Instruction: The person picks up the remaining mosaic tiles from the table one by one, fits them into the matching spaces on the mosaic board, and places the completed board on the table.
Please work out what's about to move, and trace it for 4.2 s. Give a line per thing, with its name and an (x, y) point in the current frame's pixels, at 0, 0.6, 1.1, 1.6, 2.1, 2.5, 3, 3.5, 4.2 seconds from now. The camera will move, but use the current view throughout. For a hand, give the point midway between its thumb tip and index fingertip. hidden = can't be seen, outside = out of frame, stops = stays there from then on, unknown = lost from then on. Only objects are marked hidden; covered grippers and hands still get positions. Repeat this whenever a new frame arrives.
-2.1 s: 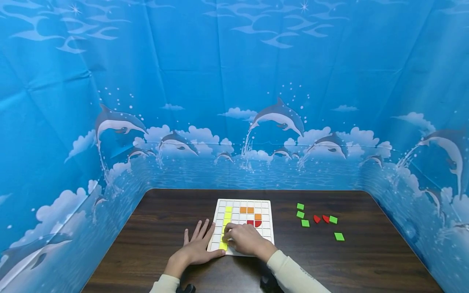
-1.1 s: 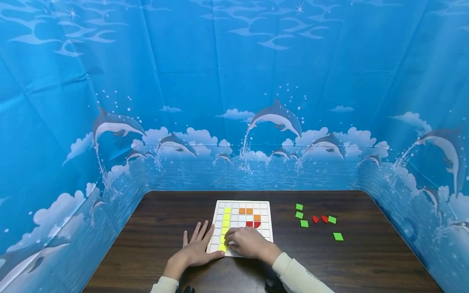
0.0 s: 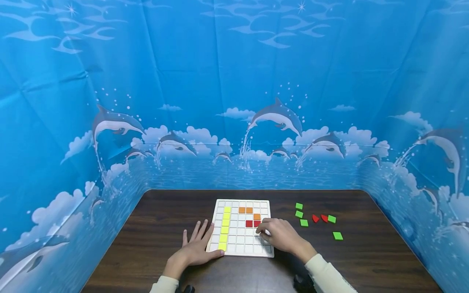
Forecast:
right hand: (253, 235) (282, 227) (303, 221) (313, 220) (310, 220) (307, 222) (307, 221) (308, 222) (300, 218)

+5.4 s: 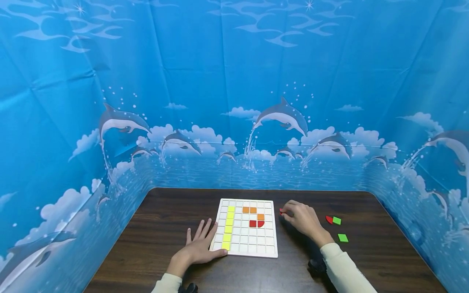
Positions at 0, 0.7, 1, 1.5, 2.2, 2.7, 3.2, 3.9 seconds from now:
red quarter-circle tile: (282, 211) (269, 209) (265, 210) (263, 209) stops
right hand: (277, 215) (264, 213) (260, 213) (257, 212) (255, 213) (255, 214) (257, 215) (278, 218)

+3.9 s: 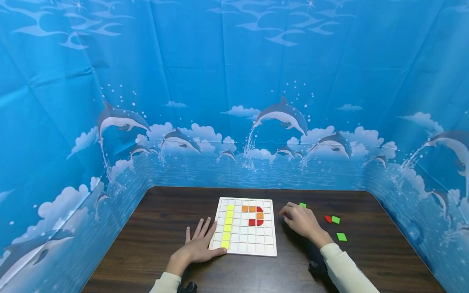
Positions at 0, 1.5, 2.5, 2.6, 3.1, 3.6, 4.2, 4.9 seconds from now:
red quarter-circle tile: (328, 219) (328, 219) (325, 219) (325, 219) (323, 220) (322, 220) (316, 219) (303, 215)
right hand: (277, 217) (326, 221) (319, 222) (319, 222) (319, 221) (319, 222) (312, 222) (300, 218)

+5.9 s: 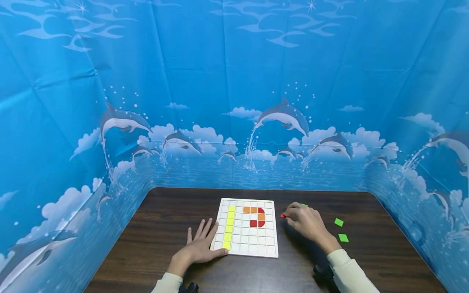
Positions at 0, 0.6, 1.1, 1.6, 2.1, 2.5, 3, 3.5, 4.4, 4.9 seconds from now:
red quarter-circle tile: (284, 216) (274, 216) (265, 218) (255, 220) (249, 223) stops
right hand: (281, 219) (270, 219) (262, 220) (252, 222) (245, 225) (242, 225) (241, 226) (242, 225) (261, 222) (276, 222)

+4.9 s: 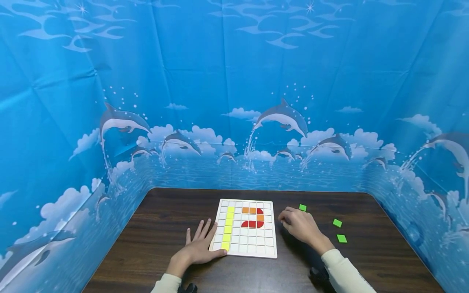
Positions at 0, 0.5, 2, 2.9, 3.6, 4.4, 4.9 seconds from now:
green square tile: (308, 224) (308, 224) (307, 225) (304, 225) (294, 224) (279, 225) (267, 226)
right hand: (275, 222) (294, 222) (303, 230) (300, 229) (291, 227) (276, 229) (263, 229)

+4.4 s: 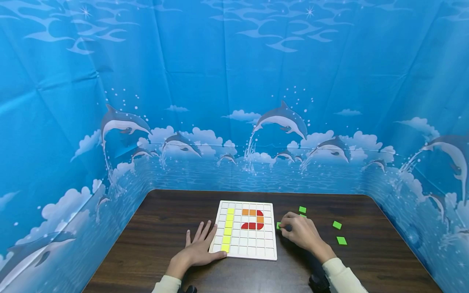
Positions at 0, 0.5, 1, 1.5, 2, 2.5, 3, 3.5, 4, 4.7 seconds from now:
green square tile: (279, 226) (267, 227) (257, 229) (248, 231) (243, 233) stops
right hand: (276, 230) (263, 231) (253, 232) (244, 233) (238, 236) (238, 236) (239, 236) (241, 236) (252, 231) (280, 223)

